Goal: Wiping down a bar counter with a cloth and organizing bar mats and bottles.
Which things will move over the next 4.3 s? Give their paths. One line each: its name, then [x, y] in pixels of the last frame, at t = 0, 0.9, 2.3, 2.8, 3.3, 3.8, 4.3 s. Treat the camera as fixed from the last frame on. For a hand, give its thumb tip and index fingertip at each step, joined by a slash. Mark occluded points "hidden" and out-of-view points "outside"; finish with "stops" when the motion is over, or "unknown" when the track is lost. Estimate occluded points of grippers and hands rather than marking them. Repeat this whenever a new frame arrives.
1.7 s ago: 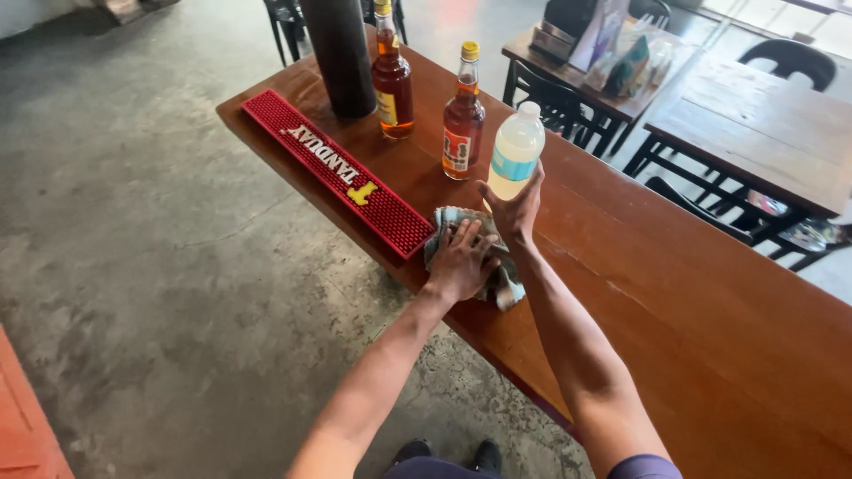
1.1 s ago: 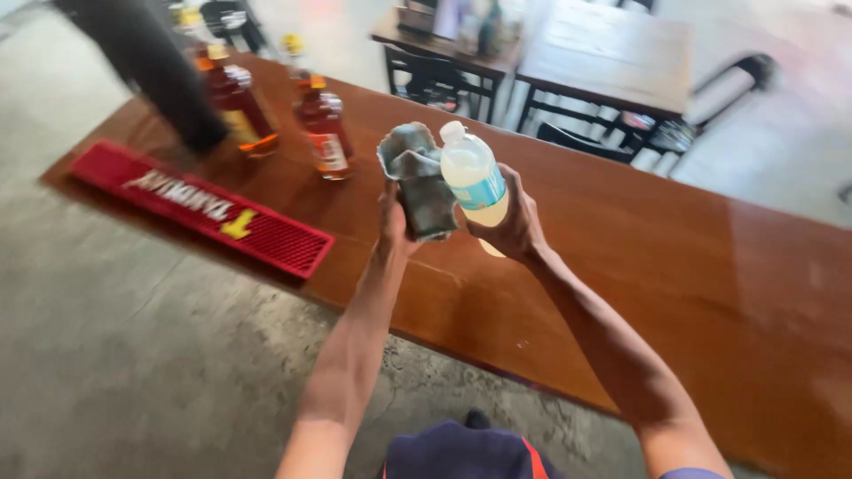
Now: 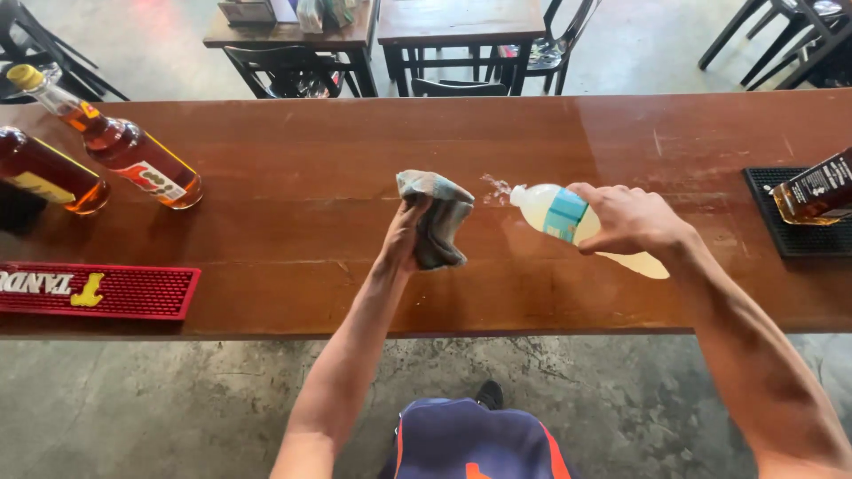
blue-gray cloth: [437, 217] [490, 212] [481, 277] [526, 217] [544, 149] [540, 135] [549, 145]
plastic bottle with blue label: [575, 224] [594, 177] [401, 179] stops
left hand: [426, 195]/[433, 182] [538, 245]/[501, 181] [512, 323]/[486, 259] [562, 256]/[543, 189] [563, 147]/[550, 109] [555, 109]/[549, 90] [556, 147]/[543, 110]
right hand: [585, 247]/[571, 191] [562, 215]/[605, 150] [496, 290]/[486, 272] [561, 210]/[557, 184] [562, 131]/[554, 113] [554, 107]/[550, 108] [546, 141]/[550, 111]

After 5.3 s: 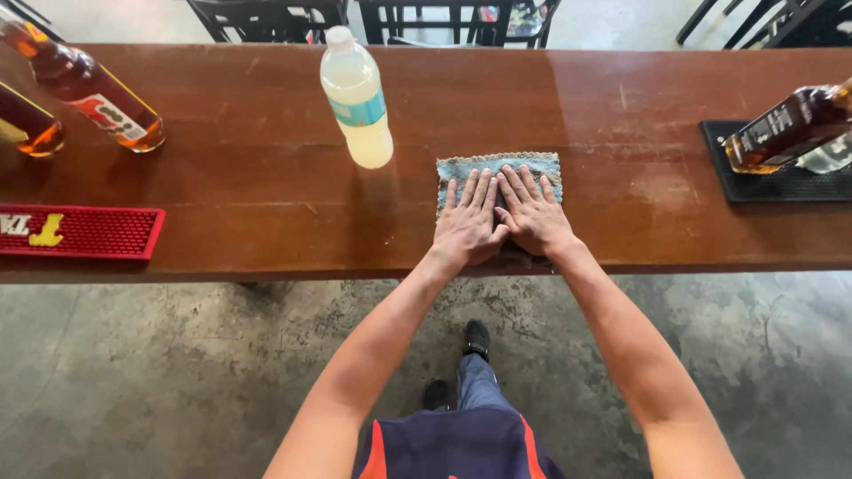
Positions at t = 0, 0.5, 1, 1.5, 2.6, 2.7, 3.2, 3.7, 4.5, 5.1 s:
blue-gray cloth: [499, 206] [502, 197] [490, 128] [481, 74] [501, 140] [502, 146] [497, 197] [472, 226] [625, 219] [589, 126]
left hand: [504, 224]/[490, 176] [506, 200]/[492, 154] [496, 121]/[481, 83] [485, 57]/[478, 26] [505, 148]/[493, 109] [506, 157]/[493, 118] [497, 224]/[490, 178] [481, 291]/[472, 225] [649, 275]/[628, 197] [611, 123]/[574, 88]
right hand: [500, 212]/[503, 176] [502, 190]/[503, 155] [490, 115]/[492, 86] [481, 53]/[484, 29] [500, 136]/[505, 106] [501, 144]/[506, 113] [495, 205]/[502, 169] [474, 259]/[473, 212] [621, 231]/[625, 190] [584, 123]/[591, 90]

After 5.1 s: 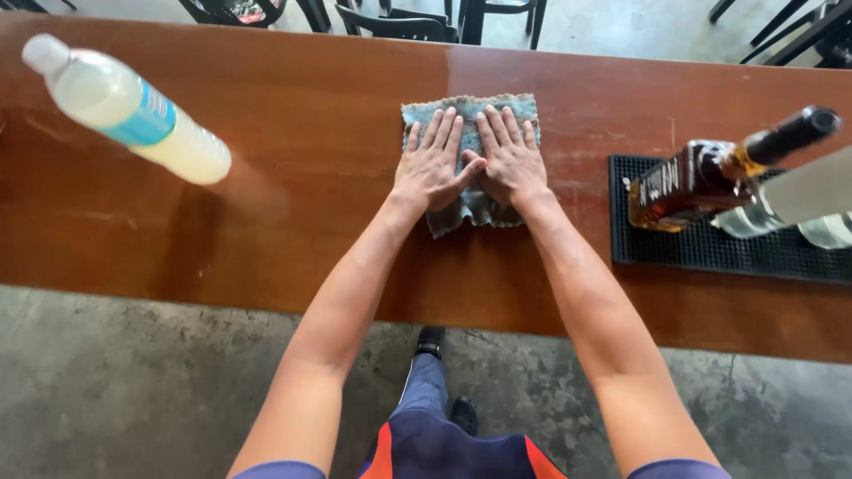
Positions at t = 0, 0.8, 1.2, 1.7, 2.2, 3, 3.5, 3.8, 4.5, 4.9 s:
blue-gray cloth: [470, 160] [479, 103] [479, 96] [480, 148] [490, 233] [488, 263] [489, 176] [496, 125] [510, 117] [519, 177]
left hand: [484, 162]/[455, 114] [486, 59]/[465, 69] [491, 67]/[475, 48] [492, 151]/[476, 112] [505, 249]/[486, 201] [509, 278]/[484, 224] [505, 173]/[487, 127] [512, 115]/[498, 75] [525, 101]/[510, 66] [532, 176]/[518, 136]
right hand: [464, 156]/[481, 117] [482, 69]/[498, 70] [479, 70]/[490, 55] [480, 149]/[491, 114] [490, 237]/[500, 198] [486, 268]/[496, 225] [487, 170]/[500, 132] [495, 114]/[513, 81] [509, 102]/[525, 73] [517, 171]/[534, 137]

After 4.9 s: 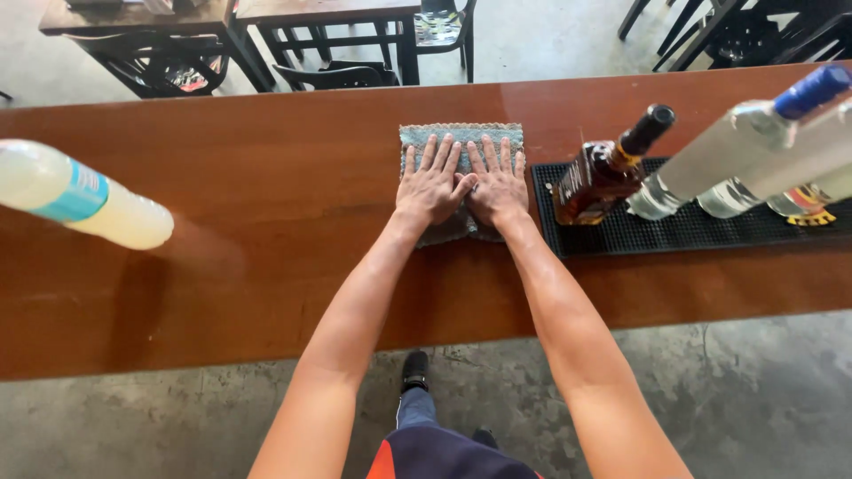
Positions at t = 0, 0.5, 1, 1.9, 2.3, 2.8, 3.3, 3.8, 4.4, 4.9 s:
blue-gray cloth: [463, 180] [491, 255] [492, 290] [469, 145] [467, 138] [473, 166] [498, 268] [539, 274] [329, 302] [129, 316]
left hand: [474, 177]/[455, 142] [505, 261]/[480, 217] [505, 308]/[481, 262] [474, 127]/[461, 100] [468, 94]/[458, 83] [483, 161]/[461, 129] [522, 289]/[486, 239] [523, 292]/[529, 263] [311, 327]/[313, 297] [108, 344]/[95, 312]
right hand: [461, 175]/[471, 141] [487, 253]/[497, 213] [487, 298]/[499, 255] [469, 129]/[479, 96] [470, 105]/[478, 85] [472, 165]/[485, 131] [496, 281]/[500, 237] [534, 313]/[541, 270] [347, 339]/[326, 297] [158, 345]/[128, 309]

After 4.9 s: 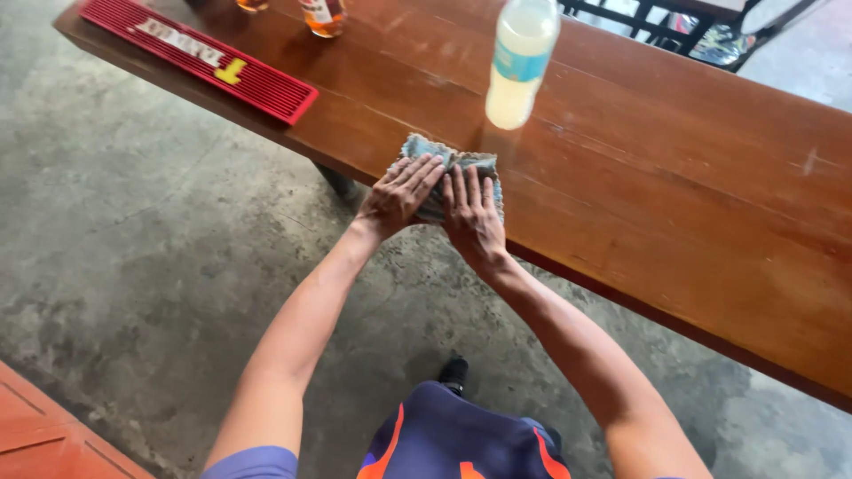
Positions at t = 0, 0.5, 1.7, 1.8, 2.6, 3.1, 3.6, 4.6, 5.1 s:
blue-gray cloth: [447, 180] [398, 164] [722, 303] [759, 319] [754, 310] [762, 221] [773, 155] [747, 257] [749, 300]
left hand: [425, 193]/[438, 164] [411, 207]/[394, 151] [695, 326]/[733, 292] [735, 354]/[773, 310] [740, 329]/[761, 283] [764, 213]/[779, 174] [783, 133]/[800, 100] [747, 257]/[754, 216] [742, 314]/[752, 268]
right hand: [443, 214]/[449, 174] [401, 198]/[405, 157] [715, 342]/[745, 308] [746, 359]/[785, 326] [731, 311]/[777, 288] [761, 202]/[805, 181] [787, 125]/[828, 109] [750, 243]/[783, 220] [739, 296]/[777, 268]

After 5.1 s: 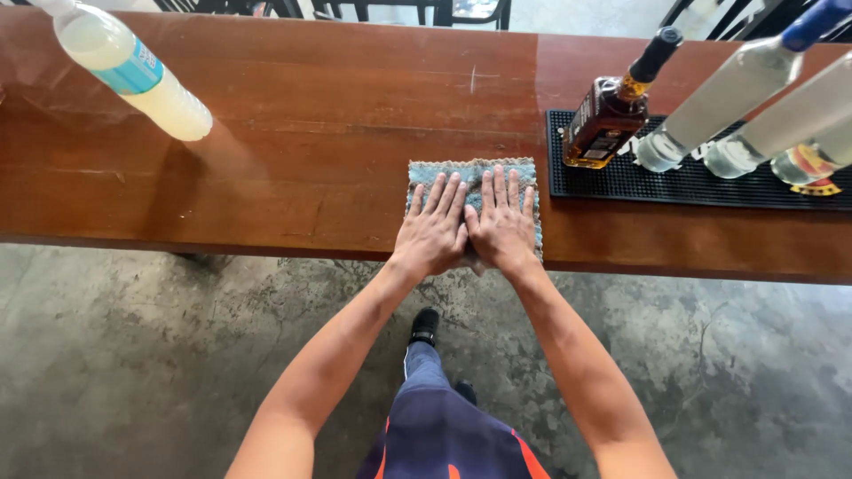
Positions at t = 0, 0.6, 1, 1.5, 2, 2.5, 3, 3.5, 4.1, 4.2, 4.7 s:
blue-gray cloth: [473, 210] [464, 122] [451, 76] [452, 69] [448, 130] [445, 215] [444, 308] [412, 352] [416, 296] [418, 274] [505, 196]
left hand: [465, 226]/[459, 183] [454, 115]/[453, 78] [445, 54]/[445, 19] [448, 47]/[438, 24] [442, 132]/[431, 92] [438, 231]/[428, 190] [432, 315]/[429, 308] [398, 366]/[409, 329] [404, 265]/[418, 257] [415, 243]/[429, 237] [492, 163]/[504, 152]
right hand: [467, 210]/[489, 174] [457, 103]/[480, 72] [451, 45]/[473, 20] [452, 33]/[470, 33] [445, 116]/[465, 87] [443, 217]/[459, 184] [460, 315]/[467, 309] [433, 357]/[431, 356] [445, 283]/[451, 266] [452, 268]/[459, 249] [548, 192]/[567, 175]

